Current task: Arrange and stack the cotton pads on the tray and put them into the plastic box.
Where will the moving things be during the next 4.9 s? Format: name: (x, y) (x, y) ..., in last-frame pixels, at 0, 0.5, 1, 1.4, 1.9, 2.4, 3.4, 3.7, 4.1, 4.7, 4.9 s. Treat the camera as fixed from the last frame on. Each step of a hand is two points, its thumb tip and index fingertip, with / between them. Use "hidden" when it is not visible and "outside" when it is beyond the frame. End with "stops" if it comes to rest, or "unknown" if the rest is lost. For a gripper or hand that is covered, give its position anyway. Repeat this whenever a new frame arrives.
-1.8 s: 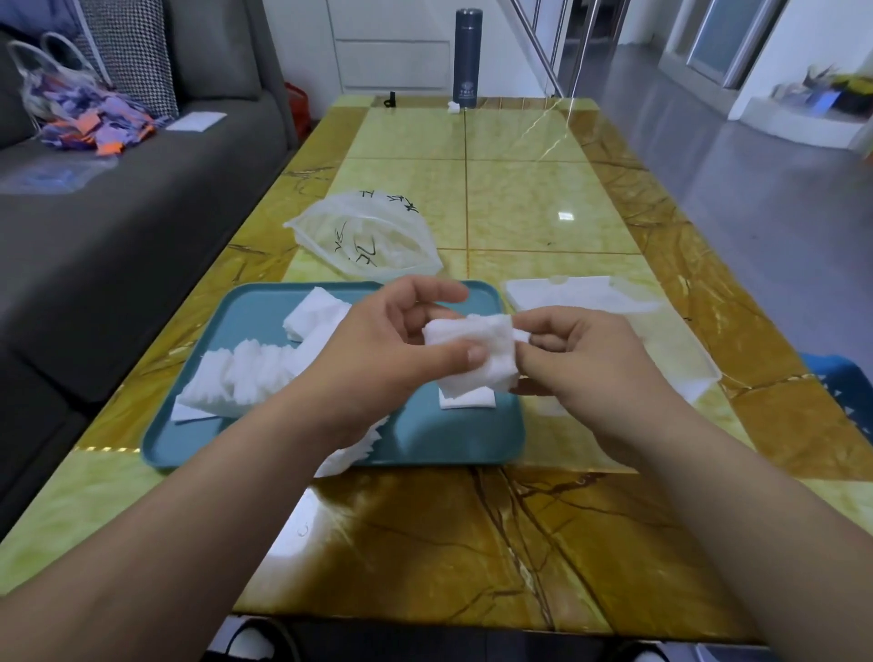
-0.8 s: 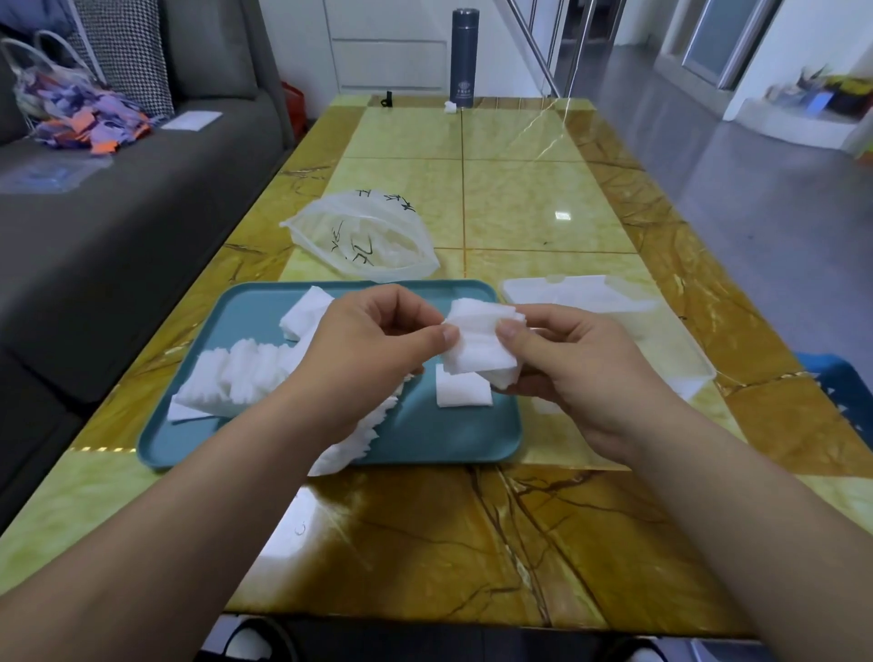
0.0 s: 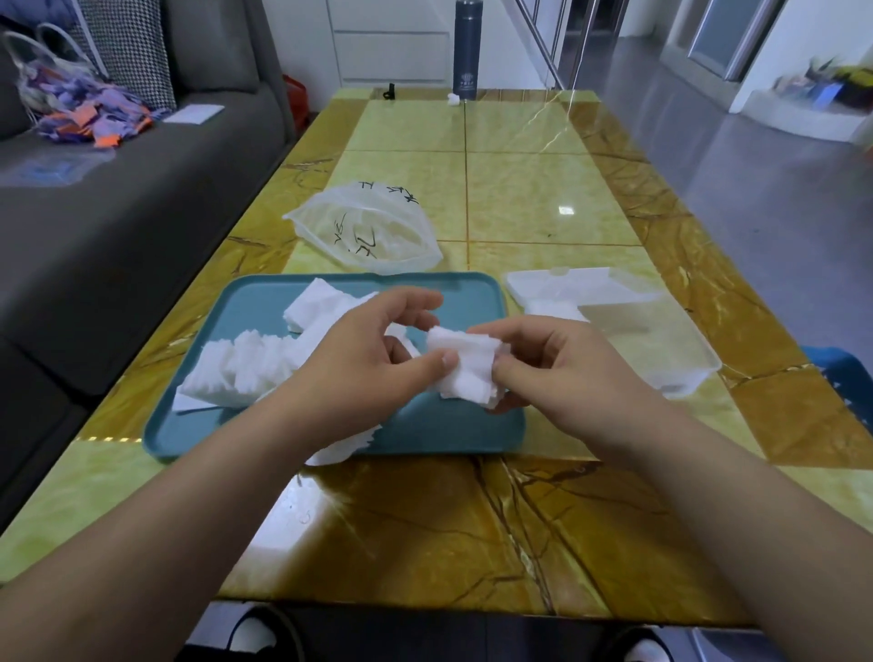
stack of white cotton pads: (467, 364) (455, 403) (457, 394) (462, 400) (523, 327) (644, 321) (603, 330) (591, 333) stops
stack of white cotton pads: (462, 380) (462, 380) (462, 380) (462, 380) (462, 380) (473, 385) (489, 392) (447, 370) (393, 386) (435, 355) (434, 349)
left hand: (446, 350)/(441, 300) (446, 419)/(443, 395) (463, 417)/(451, 387) (464, 377)/(456, 392) (511, 340)/(509, 334) (561, 361)/(549, 295) (481, 383)/(477, 374) (463, 373)/(451, 370) (337, 463)/(299, 388) (391, 341)/(354, 357) (406, 349)/(379, 313)
right hand: (495, 362)/(470, 342) (479, 417)/(446, 368) (489, 406)/(480, 346) (488, 404)/(464, 363) (522, 349)/(522, 330) (642, 326)/(681, 343) (538, 335)/(517, 295) (457, 381)/(458, 340) (412, 391)/(412, 374) (458, 350)/(456, 336) (455, 344)/(448, 340)

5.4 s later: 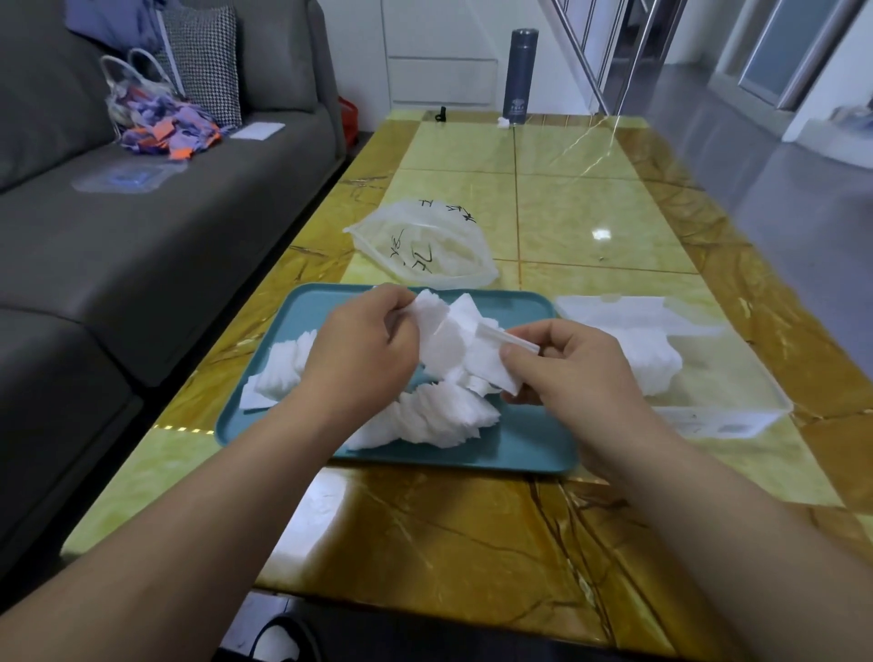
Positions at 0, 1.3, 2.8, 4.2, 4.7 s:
stack of white cotton pads: (496, 356) (489, 375) (526, 350) (502, 364) (587, 342)
left hand: (401, 314)/(418, 307) (479, 367)/(468, 319) (439, 321)/(452, 324) (506, 377)/(494, 357) (578, 348)/(563, 352)
right hand: (509, 352)/(503, 346) (511, 377)/(484, 353) (530, 354)/(532, 339) (493, 362)/(490, 317) (579, 321)/(576, 310)

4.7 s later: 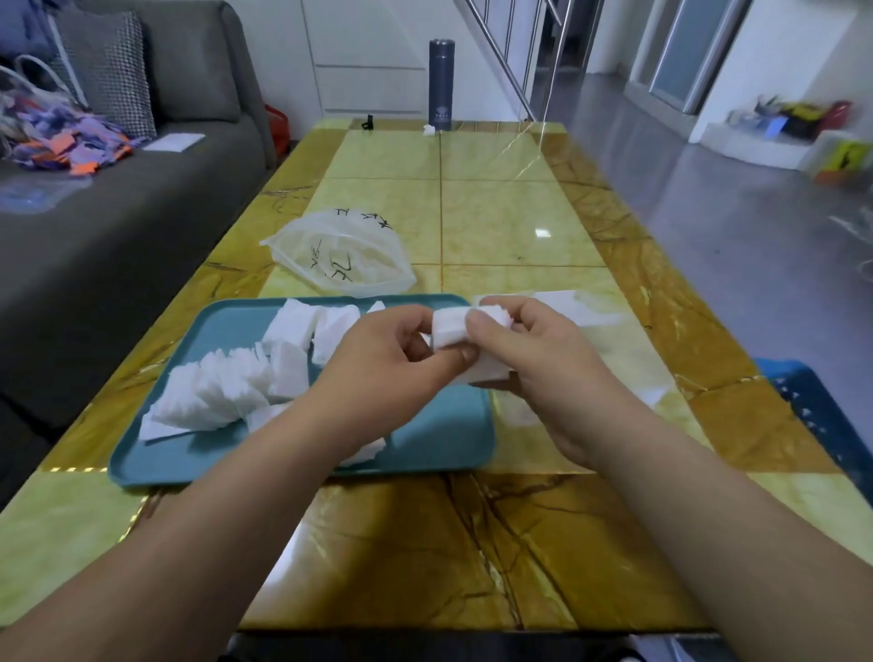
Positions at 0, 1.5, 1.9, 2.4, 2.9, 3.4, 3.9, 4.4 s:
stack of white cotton pads: (471, 340) (569, 351) stops
stack of white cotton pads: (363, 449) (363, 449) (363, 449) (346, 429) (370, 424) (379, 392) (372, 381) (382, 386)
left hand: (471, 345)/(459, 351) (528, 366)/(515, 343) (382, 366)/(385, 351) (357, 422)/(356, 393) (377, 429)/(360, 410) (364, 411)/(371, 394) (352, 366)/(366, 372) (369, 376)/(375, 379)
right hand: (470, 320)/(471, 309) (589, 319)/(587, 339) (513, 310)/(509, 304) (380, 420)/(353, 404) (389, 429)/(389, 406) (401, 393)/(399, 376) (395, 369)/(381, 343) (391, 373)/(401, 335)

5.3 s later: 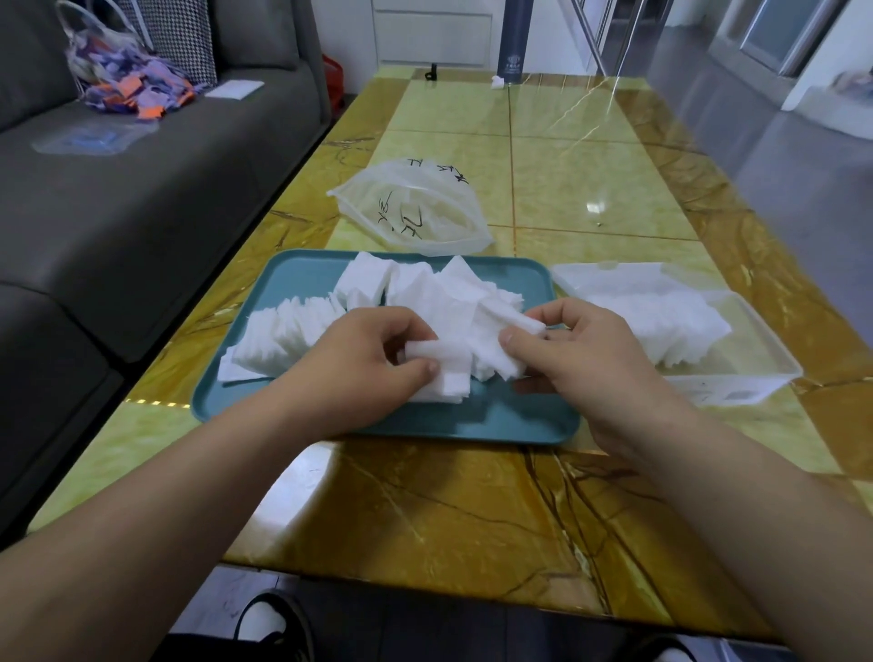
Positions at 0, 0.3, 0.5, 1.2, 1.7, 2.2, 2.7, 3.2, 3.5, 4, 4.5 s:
stack of white cotton pads: (505, 337) (502, 343) (473, 349) (467, 345) (481, 330) (477, 354) (503, 379) (510, 357) (493, 381) (462, 378) (462, 379)
single white cotton pad: hidden (433, 388) (452, 413) (452, 413) (452, 413) (452, 413) (459, 414) (484, 414) (485, 398) hidden hidden
left hand: (432, 362)/(434, 352) (423, 342)/(425, 323) (439, 335)/(438, 315) (456, 340)/(447, 328) (450, 319)/(432, 298) (470, 359)/(446, 340) (461, 417)/(447, 388) (488, 409)/(486, 394) (491, 392)/(469, 380) (406, 372)/(385, 364) (371, 368)/(351, 356)
right hand: (506, 338)/(516, 330) (503, 343)/(510, 335) (495, 343)/(490, 339) (480, 383)/(462, 320) (498, 348)/(496, 303) (493, 373)/(478, 330) (509, 396)/(499, 364) (501, 377)/(502, 357) (498, 383)/(476, 363) (476, 384)/(461, 347) (477, 393)/(460, 327)

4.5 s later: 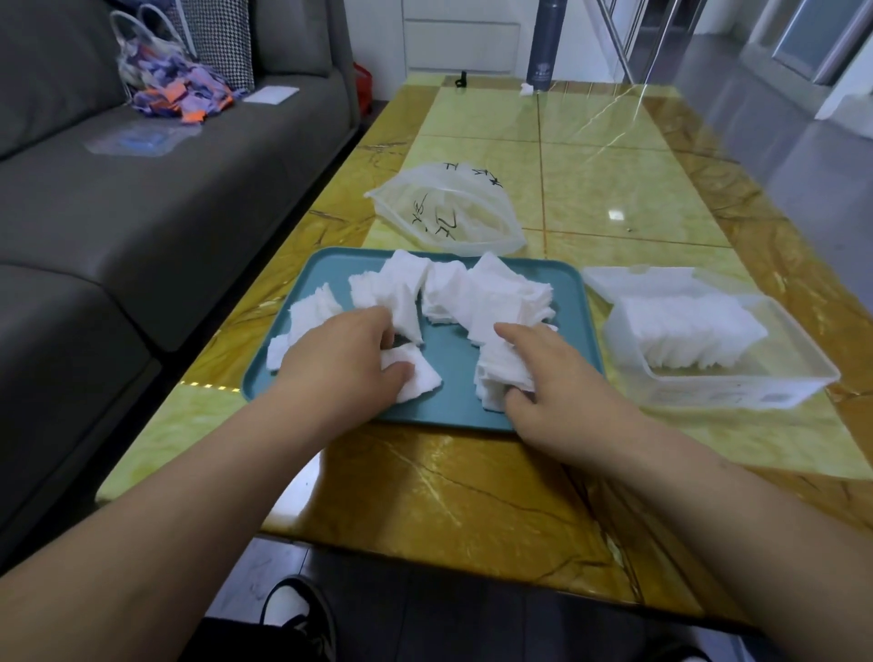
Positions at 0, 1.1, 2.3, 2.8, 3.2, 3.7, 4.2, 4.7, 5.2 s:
stack of white cotton pads: (501, 371) (497, 378) (519, 364) (555, 353) (562, 348) (531, 353) (523, 365) (517, 359) (589, 314)
left hand: (409, 359)/(390, 347) (491, 393)/(482, 377) (518, 386)/(507, 368) (507, 327)/(517, 285) (492, 330)/(490, 323) (506, 400)/(518, 381) (514, 391)/(489, 352) (529, 397)/(511, 366) (569, 340)/(557, 323)
right hand: (511, 386)/(495, 323) (513, 378)/(493, 339) (535, 380)/(541, 328) (560, 371)/(562, 352) (562, 364)/(571, 351) (522, 380)/(526, 352) (514, 410)/(521, 353) (534, 393)/(523, 308) (585, 335)/(584, 297)

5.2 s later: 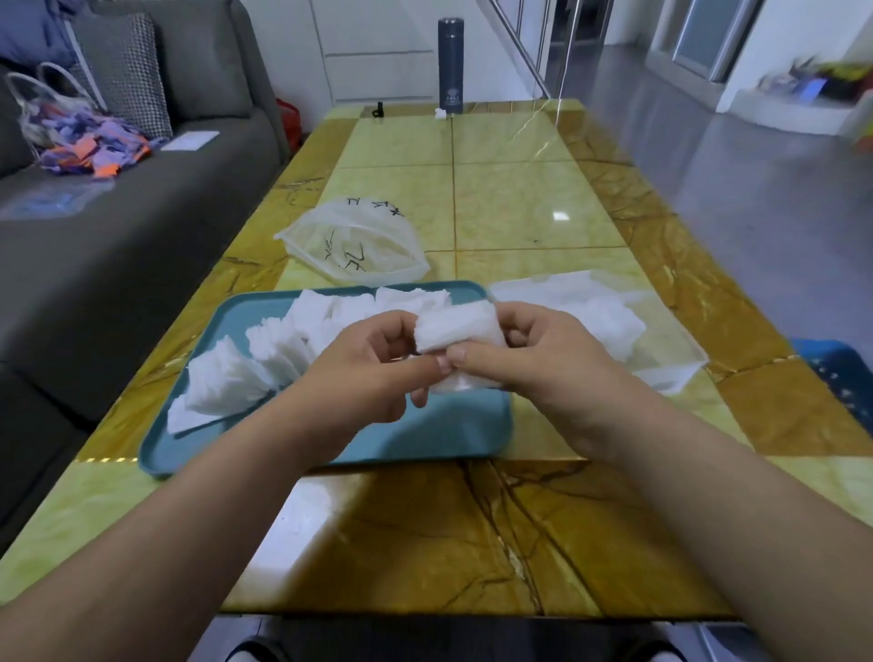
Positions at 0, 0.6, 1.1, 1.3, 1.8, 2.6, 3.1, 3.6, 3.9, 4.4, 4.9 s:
stack of white cotton pads: (460, 338) (710, 277) (666, 305) (649, 311) (624, 317) (627, 325) (630, 322) stops
row of white cotton pads: (221, 382) (221, 382) (221, 382) (221, 382) (221, 382) (221, 382) (221, 382) (221, 382) (225, 377) (338, 361) (346, 380)
left hand: (444, 366)/(440, 349) (652, 332)/(652, 320) (612, 342)/(608, 344) (612, 346)/(607, 355) (621, 347)/(601, 364) (573, 336)/(571, 329) (560, 347)/(571, 350) (347, 348)/(346, 300) (301, 414)/(254, 339) (324, 379)/(331, 317) (335, 396)/(342, 367)
right hand: (454, 361)/(455, 322) (697, 279)/(696, 288) (647, 307)/(695, 334) (636, 312)/(673, 331) (638, 326)/(636, 313) (630, 318)/(630, 304) (598, 344)/(595, 352) (411, 347)/(401, 326) (345, 378)/(338, 310) (405, 357)/(397, 350) (355, 384)/(339, 364)

